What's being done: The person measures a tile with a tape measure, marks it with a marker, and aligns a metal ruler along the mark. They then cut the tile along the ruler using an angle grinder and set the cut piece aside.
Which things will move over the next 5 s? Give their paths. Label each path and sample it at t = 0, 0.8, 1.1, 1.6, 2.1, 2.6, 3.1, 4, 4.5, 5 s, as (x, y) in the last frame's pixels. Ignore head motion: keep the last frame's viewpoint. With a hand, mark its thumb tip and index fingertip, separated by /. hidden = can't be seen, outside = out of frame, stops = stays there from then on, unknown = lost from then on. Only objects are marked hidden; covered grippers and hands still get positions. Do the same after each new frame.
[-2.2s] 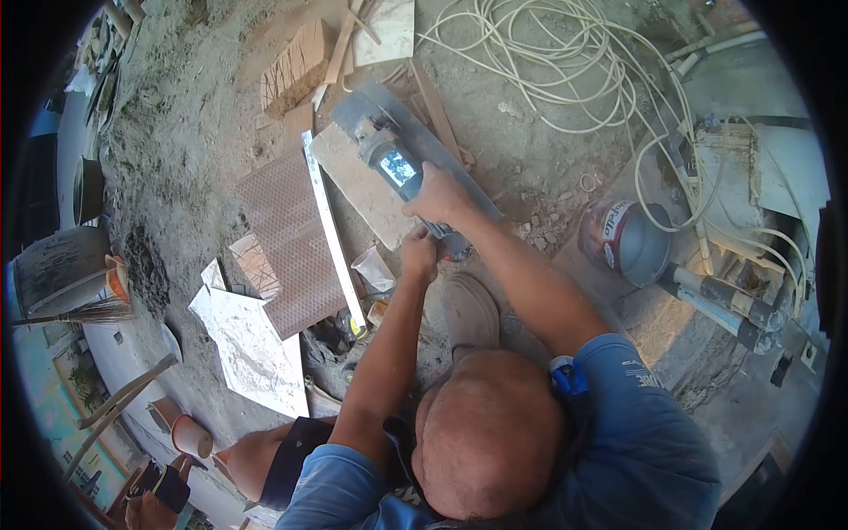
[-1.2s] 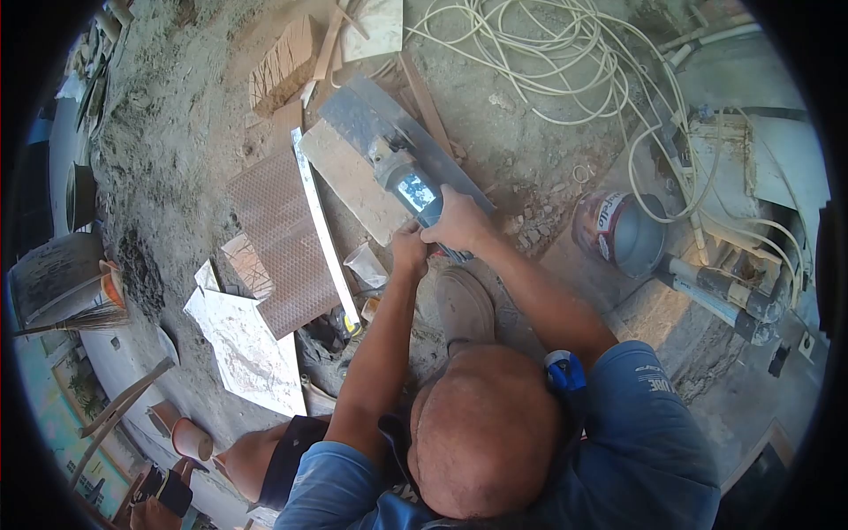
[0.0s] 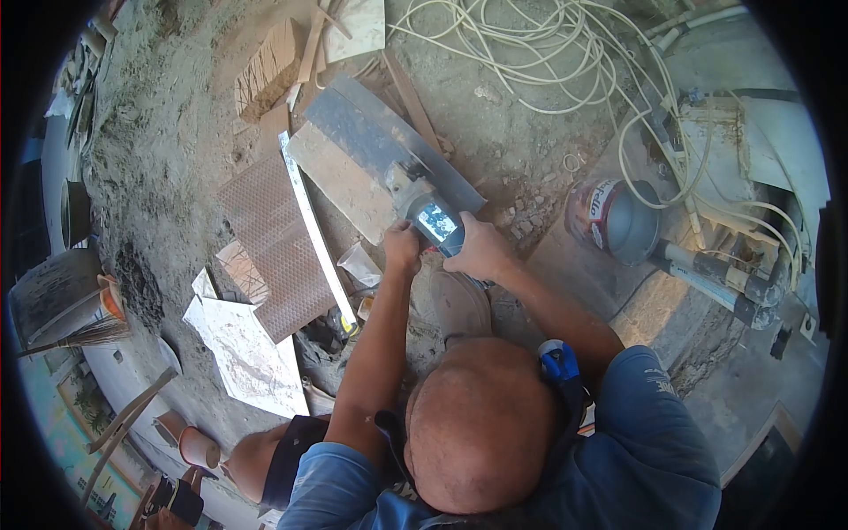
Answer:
blue angle grinder: (435, 221) (459, 245) (447, 233) (436, 221) (471, 255) (490, 273) (479, 163) (492, 149) (487, 112) (526, 185)
dark gray rectangular tile: (386, 148) (386, 155) (386, 155) (383, 150) (386, 154) (386, 157) (391, 158) (384, 168) (379, 174) (379, 174)
left hand: (421, 224)/(425, 215) (419, 218)/(427, 213) (420, 217)/(427, 214) (420, 221)/(426, 215) (419, 216)/(426, 220) (420, 213)/(426, 220) (435, 207)/(438, 220) (399, 235)/(389, 245) (544, 244)/(464, 165) (494, 299)/(524, 207)
right hand: (451, 264)/(469, 217) (474, 285)/(490, 238) (463, 276)/(477, 231) (451, 263)/(469, 218) (485, 295)/(499, 250) (501, 314)/(515, 268) (481, 210)/(504, 177) (479, 213)/(490, 181) (464, 179)/(479, 148) (566, 161)/(516, 135)

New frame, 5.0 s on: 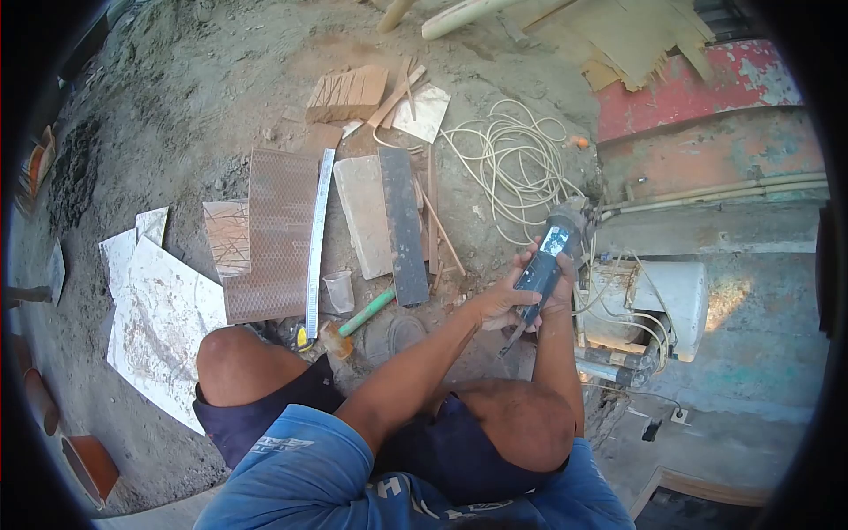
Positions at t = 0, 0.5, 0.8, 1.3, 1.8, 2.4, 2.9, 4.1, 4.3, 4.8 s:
blue angle grinder: (550, 257) (543, 238) (544, 231) (540, 236) (522, 234) (524, 244) (536, 245) (502, 296) stops
dark gray rectangular tile: (403, 225) (403, 225) (403, 225) (403, 225) (403, 225) (400, 220) (419, 198) (414, 204) (414, 205) hidden
narrow dark gray tile strip: (439, 225) (439, 225) (436, 221) (412, 191) (316, 207) stops
left hand: (544, 293)/(541, 269) (541, 293)/(538, 280) (462, 248)/(440, 250) (436, 200)/(432, 206) (347, 230)/(346, 235) (427, 264)/(395, 238) (444, 245)/(414, 219) (412, 235)/(410, 185) (410, 235)/(409, 182) unknown
right hand: (567, 253)/(542, 238) (542, 242)/(529, 226) (540, 236)/(531, 231) (539, 238)/(531, 234) (524, 234)/(512, 233) (523, 246)/(518, 241) (533, 249)/(527, 242) (499, 309)/(508, 276) (497, 309)/(503, 277) (496, 311)/(499, 278)

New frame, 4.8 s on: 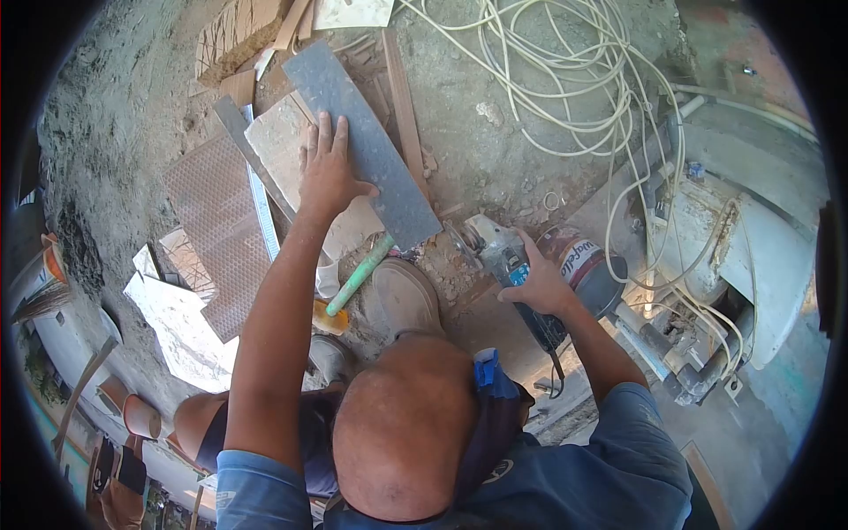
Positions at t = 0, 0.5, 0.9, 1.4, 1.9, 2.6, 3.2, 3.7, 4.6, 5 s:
blue angle grinder: (514, 273) (511, 270) (503, 258) (497, 245) (491, 232) (477, 206) (464, 185) (457, 169) (442, 145) (439, 137)

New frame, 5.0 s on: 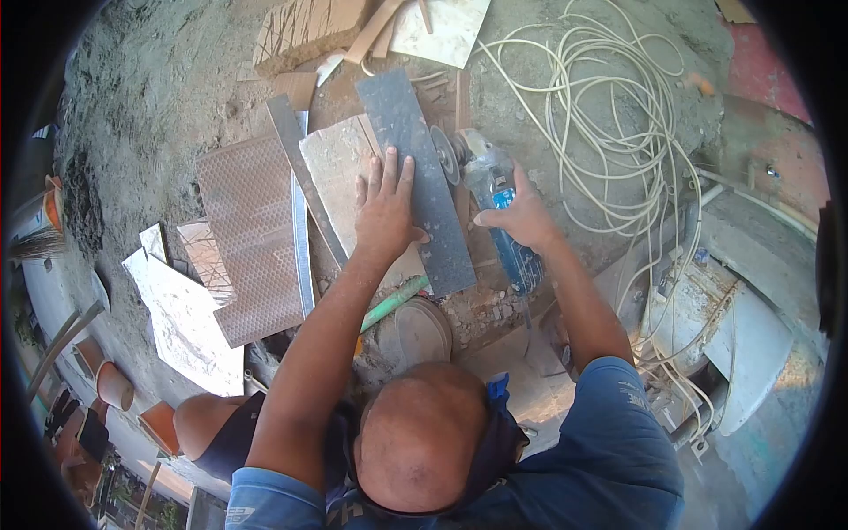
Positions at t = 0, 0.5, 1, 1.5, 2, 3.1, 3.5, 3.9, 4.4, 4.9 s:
blue angle grinder: (498, 201) (493, 187) (487, 168) (481, 144) (478, 128) (575, 232) (568, 235) (565, 237) (532, 269) (523, 256)
dark gray rectangular tile: hidden (415, 177) (414, 175) (413, 172) (412, 170) (426, 203) (436, 207) (437, 204) (421, 202) (415, 200)
right hand: (482, 218)/(515, 157) (477, 205)/(511, 145) (469, 185)/(505, 128) (464, 161)/(494, 102) (459, 143)/(485, 88) (566, 240)/(581, 204) (565, 239)/(581, 204) (603, 226)/(561, 226) (528, 278)/(513, 265) (502, 268)/(522, 254)

